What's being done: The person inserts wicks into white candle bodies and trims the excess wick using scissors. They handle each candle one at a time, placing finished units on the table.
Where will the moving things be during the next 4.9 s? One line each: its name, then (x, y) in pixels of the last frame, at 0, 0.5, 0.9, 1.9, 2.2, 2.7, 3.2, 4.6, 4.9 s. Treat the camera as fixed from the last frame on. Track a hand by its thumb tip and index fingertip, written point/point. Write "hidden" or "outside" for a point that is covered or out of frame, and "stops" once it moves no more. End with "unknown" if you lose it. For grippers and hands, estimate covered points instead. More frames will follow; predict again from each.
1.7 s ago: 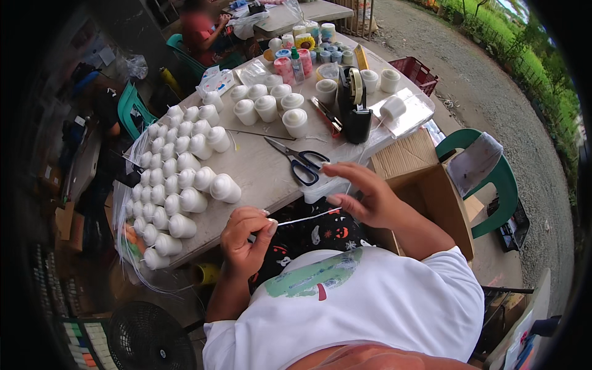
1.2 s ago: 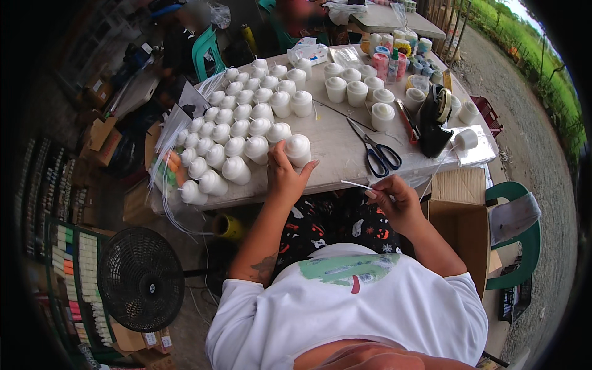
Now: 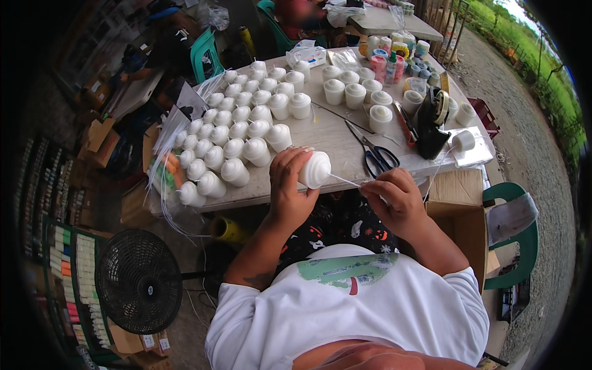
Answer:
white wick string: (348, 181) (352, 178) (366, 182) (396, 191) (397, 192) hidden hidden (375, 143) (429, 125)
white candle: (314, 169) (319, 172) (340, 181) (354, 173) (356, 174) (369, 174) (363, 178) (437, 137) (437, 137)
black tape dispenser: (432, 127) (432, 127) (432, 127) (433, 122) (425, 101) (421, 103) stops
left hand: (313, 178)/(310, 153) (313, 183)/(321, 156) (326, 193)/(344, 166) (348, 190)/(344, 159) (350, 190)/(346, 161) (360, 189)/(358, 159) (337, 178)/(339, 181) (338, 102)/(341, 111) (386, 134)/(366, 108)
right hand: (366, 195)/(366, 187) (364, 193)/(365, 181) (355, 202)/(355, 158) (418, 144)/(441, 134) (408, 119)/(427, 113) (367, 203)/(372, 150) (369, 193)/(366, 157) (400, 161)/(393, 155) (452, 147)/(447, 143)

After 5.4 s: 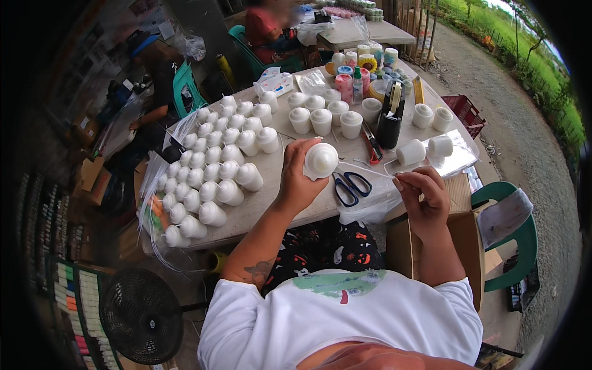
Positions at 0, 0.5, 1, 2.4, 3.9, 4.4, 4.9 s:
white wick string: (372, 170) (351, 188) (330, 204) (329, 202) (331, 198) (329, 202) (326, 206)
white candle: (320, 161) (296, 187) (296, 192) (298, 191) (299, 189) (307, 195) (307, 200)
left hand: (326, 173)/(319, 139) (306, 198)/(292, 170) (301, 200)/(292, 174) (300, 198)/(294, 173) (302, 198)/(294, 172) (305, 206)/(306, 179) (306, 211)/(308, 184)
right hand: (397, 184)/(398, 177) (373, 199)/(371, 192) (357, 214)/(353, 209) (357, 211)/(355, 206) (361, 204)/(355, 200) (342, 208)/(342, 201) (336, 213)/(338, 206)

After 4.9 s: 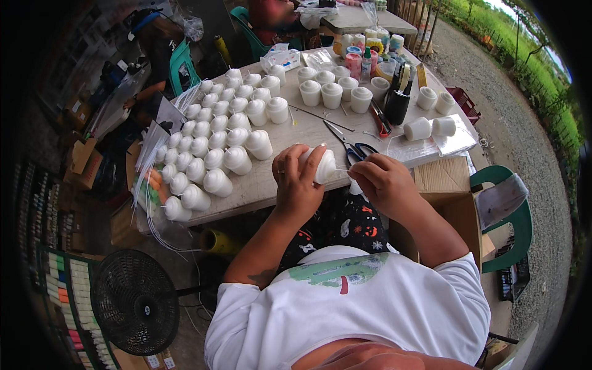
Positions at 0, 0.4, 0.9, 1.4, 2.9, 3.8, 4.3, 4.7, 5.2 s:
white wick string: (343, 170) (344, 169) (337, 169) (334, 170) hidden (328, 159) (341, 163) (340, 163) (372, 121)
white candle: (323, 166) (318, 168) (314, 170) (319, 170) (331, 178) (400, 138) (401, 134) (405, 130) (405, 130)
left hand: (319, 179)/(325, 149) (316, 181)/(320, 151) (309, 184)/(315, 151) (312, 184)/(318, 151) (306, 182)/(308, 180) (255, 185)/(254, 183) (264, 188)/(263, 182) (326, 163)/(326, 155) (307, 104)/(291, 83)
right hand: (353, 178)/(356, 171) (357, 177)/(358, 168) (353, 175)/(351, 168) (346, 175)/(342, 170) (341, 190)/(326, 161) (404, 151)/(403, 124) (405, 148)/(404, 120) (346, 177)/(341, 155) (391, 129)/(386, 132)

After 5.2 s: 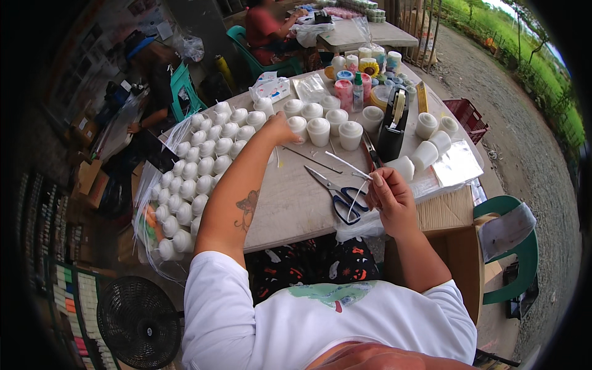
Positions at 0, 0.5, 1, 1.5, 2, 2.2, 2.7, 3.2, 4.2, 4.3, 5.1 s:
white wick string: (355, 169) (342, 194) (325, 208) (322, 209) (327, 206) (325, 207) (328, 207) (331, 215) hidden hidden (313, 230)
white candle: (296, 129) (286, 161) (287, 187) (287, 187) (292, 187) (298, 190) (303, 193) (315, 199) (297, 234) (297, 233) (285, 234)
left hand: (296, 139)/(280, 116) (299, 166)/(276, 140) (295, 191)/(273, 170) (292, 191)/(274, 171) (294, 192)/(280, 172) (297, 195)/(287, 175) (301, 197)/(294, 178) (308, 205)/(307, 185) (292, 244)/(294, 217) (292, 246)/(293, 219) (287, 244)/(270, 214)
right hand: (376, 179)/(371, 181) (365, 205)/(370, 199) (348, 223)/(351, 220) (346, 223)/(348, 220) (344, 220)/(345, 212) (344, 218)/(342, 211) (343, 220)/(343, 214) (337, 217)/(337, 211) (321, 236)/(314, 223) (320, 237)/(314, 223) (322, 241)/(317, 233)

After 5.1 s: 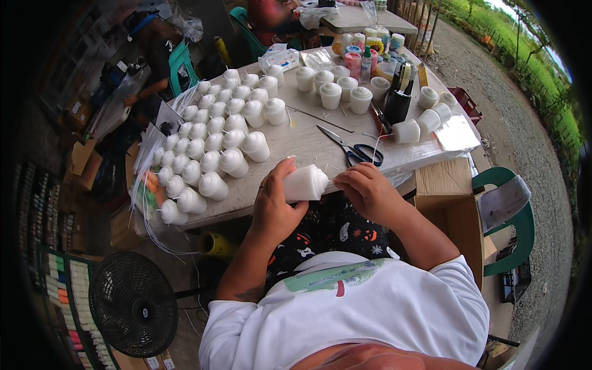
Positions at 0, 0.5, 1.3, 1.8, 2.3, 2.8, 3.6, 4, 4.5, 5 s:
white wick string: (332, 179) (316, 184) (291, 192) (295, 166) (293, 141) (333, 154) (345, 165) (357, 155) (346, 140) (344, 142)
white candle: (304, 183) (312, 183) (327, 175) (361, 136) (359, 122) stops
white candle: (330, 95) (330, 95) (330, 95) (330, 95) (330, 95) (330, 95) (330, 95) (326, 94) (318, 118) (323, 125)
dark-handled scissors: (353, 150) (353, 150) (353, 150) (353, 150) (338, 157) (323, 144) stops
left hand: (304, 197)/(291, 159) (308, 198)/(306, 165) (276, 191)/(273, 193) (241, 186)/(246, 190) (267, 182)/(265, 183) (293, 196)/(289, 195) (315, 142)/(313, 136) (337, 103)/(317, 87) (320, 135)/(309, 103) (320, 140)/(317, 112)
right hand: (340, 190)/(337, 181) (345, 188)/(337, 177) (347, 184)/(332, 157) (369, 146)/(366, 118) (339, 179)/(339, 162) (326, 200)/(321, 178) (356, 171)/(356, 166) (370, 161)/(371, 153) (359, 155)/(360, 146) (355, 157)/(356, 146)

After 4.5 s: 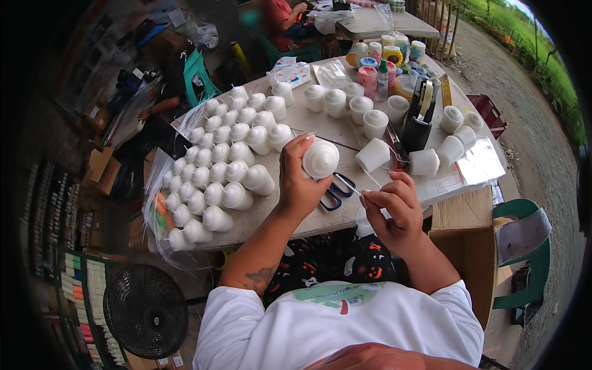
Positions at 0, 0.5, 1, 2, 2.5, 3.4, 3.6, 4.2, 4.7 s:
white wick string: (351, 186) (347, 190) (352, 188) (342, 206) (341, 208) (344, 198) (353, 195) (334, 208) (341, 202)
white candle: (320, 159) (324, 170) (326, 176) (317, 208) (316, 210) (293, 202) (281, 207) (283, 212) (283, 204)
left hand: (326, 171)/(311, 140) (326, 178)/(319, 154) (328, 187)/(326, 158) (318, 221)/(320, 189) (316, 221)/(320, 192) (307, 217)/(288, 182) (299, 220)/(272, 187) (297, 222)/(272, 194) (302, 214)/(278, 187)
right hand: (365, 202)/(365, 196) (360, 205)/(360, 197) (363, 202)/(363, 193) (353, 209)/(348, 206) (352, 212)/(347, 210) (367, 203)/(365, 200) (379, 201)/(380, 199) (353, 218)/(350, 211) (344, 137)/(342, 137)

